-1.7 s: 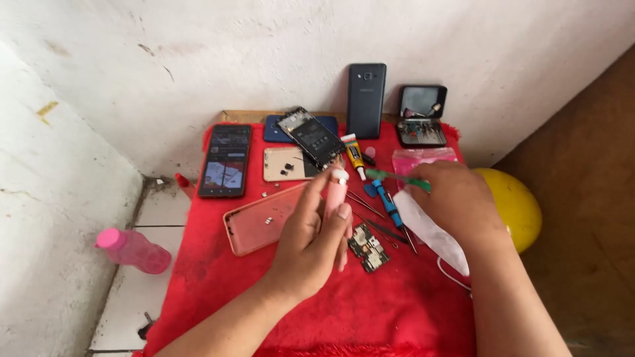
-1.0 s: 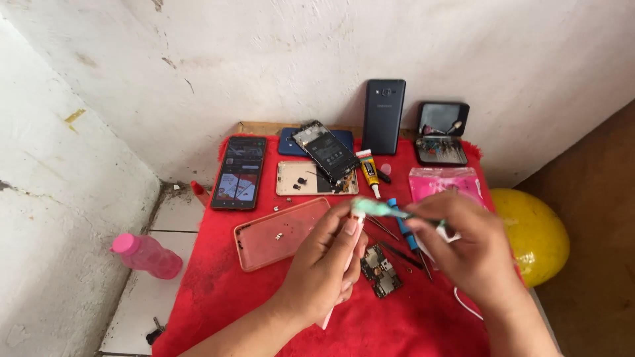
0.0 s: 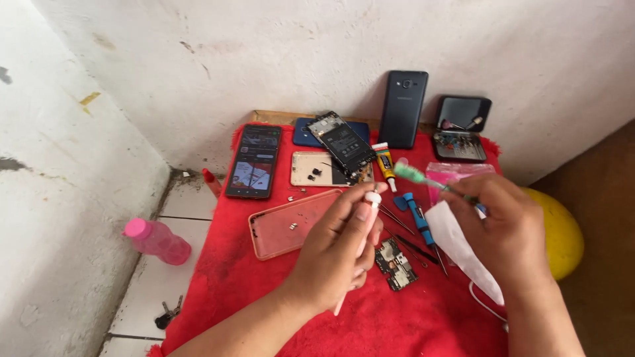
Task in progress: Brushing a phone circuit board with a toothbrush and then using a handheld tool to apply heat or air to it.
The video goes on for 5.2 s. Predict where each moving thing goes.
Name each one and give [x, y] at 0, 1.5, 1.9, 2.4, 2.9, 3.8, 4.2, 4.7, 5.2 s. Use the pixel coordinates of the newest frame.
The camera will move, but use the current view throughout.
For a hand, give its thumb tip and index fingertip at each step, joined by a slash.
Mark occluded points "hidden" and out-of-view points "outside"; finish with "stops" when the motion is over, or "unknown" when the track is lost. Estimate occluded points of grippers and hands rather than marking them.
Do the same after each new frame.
pink pen-shaped rotary tool: [361, 246] [382, 212] [389, 217] [369, 252] [346, 289] stops
green toothbrush: [443, 187] [448, 191] [439, 201] [450, 187] [459, 183] [420, 236] [406, 243] [408, 241] [398, 250]
left hand: [368, 213]/[388, 188] [378, 217]/[389, 192] [382, 223]/[396, 199] [379, 251]/[362, 229] [279, 180]/[269, 135] [254, 82]/[265, 76] [324, 160]/[325, 161] [355, 172]/[353, 172] [354, 170]/[350, 171]
right hand: [445, 197]/[456, 194] [447, 197]/[460, 188] [435, 209]/[445, 197] [447, 195]/[456, 186] [457, 193]/[467, 182] [400, 268]/[414, 249] [392, 271]/[417, 263] [398, 275]/[413, 246] [398, 277]/[411, 259]

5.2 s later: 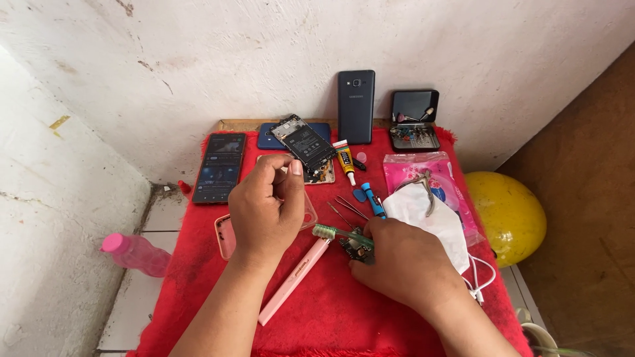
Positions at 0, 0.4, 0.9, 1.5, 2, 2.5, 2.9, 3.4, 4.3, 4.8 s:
green toothbrush: [355, 238] [379, 196] [372, 176] [371, 180] [371, 179] [367, 181] [358, 185] [348, 191] [336, 193] [335, 189]
phone circuit board: [357, 248] [365, 210] [340, 190] [332, 188] [332, 185] [314, 173] stops
left hand: [296, 166]/[295, 167] [320, 173]/[324, 171] [306, 166]/[343, 161] [294, 161]/[328, 158] [326, 178]/[331, 160] [285, 156]/[328, 146] [282, 155]/[322, 142] [288, 158]/[321, 144] [280, 156]/[320, 142] [260, 155]/[316, 140]
right hand: [355, 264]/[369, 246] [357, 225]/[366, 213] [384, 184]/[372, 172] [372, 188]/[368, 183] [373, 178]/[366, 171] [364, 187]/[363, 178] [355, 192]/[357, 185] [346, 201]/[345, 190] [337, 199]/[332, 189] [338, 198]/[335, 189]

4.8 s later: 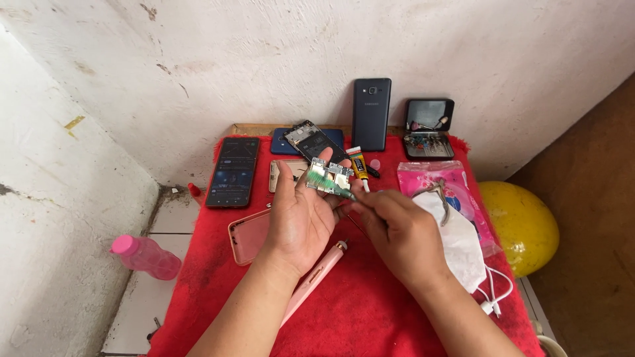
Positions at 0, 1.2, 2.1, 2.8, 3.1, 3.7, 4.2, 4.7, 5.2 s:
green toothbrush: [352, 197] [390, 185] [379, 190] [371, 190] [371, 203] [406, 201] [394, 210] stops
phone circuit board: [329, 178] [331, 177] [334, 183] [336, 191] [323, 181] [335, 188] [358, 194] [352, 196] [352, 189]
left hand: [278, 161]/[332, 148] [300, 160]/[329, 146] [307, 162]/[337, 152] [305, 166]/[345, 160] [275, 159]/[322, 151] [326, 166]/[343, 158] [359, 191]/[362, 172] [356, 201]/[352, 170] [349, 194]/[352, 182]
right hand: [355, 206]/[353, 197] [384, 189]/[383, 178] [380, 197]/[378, 187] [373, 194]/[371, 186] [373, 213]/[366, 203] [403, 198]/[405, 186] [373, 201]/[368, 198] [372, 205]/[369, 199] [502, 284]/[475, 287]

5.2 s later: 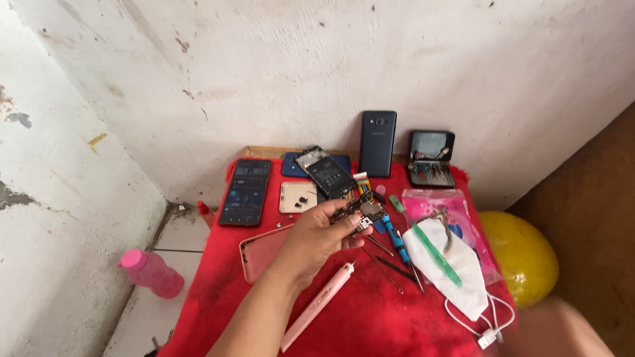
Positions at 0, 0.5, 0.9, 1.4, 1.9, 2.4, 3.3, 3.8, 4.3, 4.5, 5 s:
pink pen-shaped rotary tool: [319, 304] [319, 304] [319, 304] [394, 308] [455, 262] [453, 258] [490, 259] outside [459, 354] outside outside
phone circuit board: [361, 211] [359, 208] [337, 194] [337, 201] [354, 221] [359, 228] [368, 311] [364, 303] [359, 306] [356, 305] [354, 306]
left hand: [359, 216]/[361, 204] [357, 218]/[355, 189] [336, 200]/[333, 183] [331, 204]/[335, 185] [352, 220]/[354, 199] [366, 218]/[362, 209] [378, 293]/[374, 296] [363, 324]/[368, 286] [354, 344]/[362, 284] [346, 344]/[351, 286] [338, 337]/[340, 288]

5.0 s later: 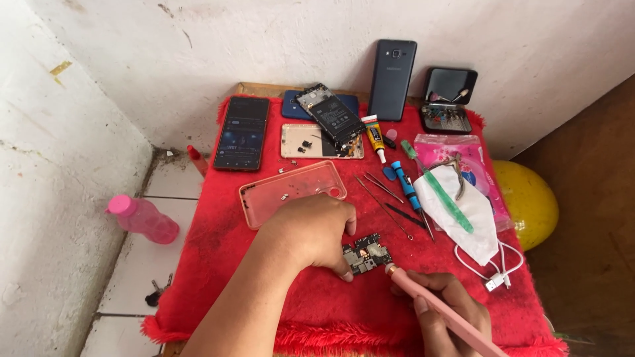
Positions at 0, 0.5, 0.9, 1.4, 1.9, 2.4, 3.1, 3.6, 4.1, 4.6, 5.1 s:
pink pen-shaped rotary tool: [446, 314] [452, 318] [453, 318] [452, 317] [456, 316] [465, 313] [464, 312] [462, 312] [458, 309] [453, 318] [455, 312]
left hand: [349, 286]/[349, 238] [350, 286]/[350, 237] [350, 286]/[350, 236] [352, 286]/[350, 240] [369, 275]/[364, 234] [436, 286]/[437, 271] [440, 289]/[430, 273] [436, 291]/[430, 269] [437, 284]/[432, 262] [359, 272]/[346, 237] [364, 248]/[355, 225]
right hand: [417, 296]/[404, 278] [422, 304]/[404, 279] [422, 303]/[405, 278] [425, 306]/[406, 274] [428, 302]/[412, 272] [443, 301]/[428, 265] [440, 297]/[423, 265] [439, 298]/[422, 264] [440, 299]/[424, 265] [425, 297]/[413, 277] [429, 299]/[419, 268]

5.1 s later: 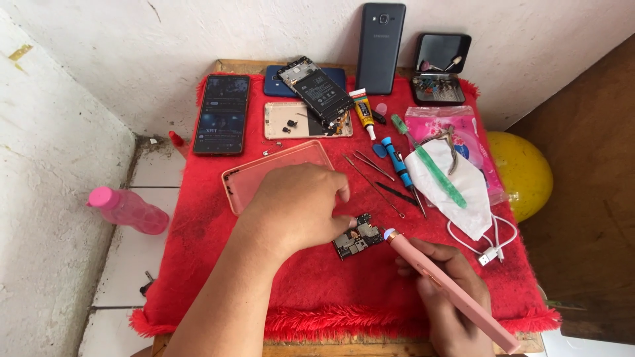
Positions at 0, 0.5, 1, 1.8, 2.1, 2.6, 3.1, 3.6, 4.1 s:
pink pen-shaped rotary tool: [447, 287] [452, 287] [456, 291] [451, 290] [451, 290] [455, 293] [488, 261] [458, 220] [444, 219]
left hand: [354, 227]/[344, 204] [397, 208]/[394, 196] [426, 268]/[429, 248] [425, 282]/[421, 252] [425, 281]/[411, 252] [426, 284]/[408, 249] [484, 270]/[462, 273] [485, 229]/[477, 232] [447, 235]/[471, 239]
right hand: [421, 275]/[410, 244] [430, 279]/[417, 246] [431, 282]/[418, 248] [425, 284]/[414, 244] [423, 282]/[412, 243] [428, 288]/[415, 241] [492, 285]/[490, 225] [433, 272]/[410, 276] [419, 274]/[403, 271]

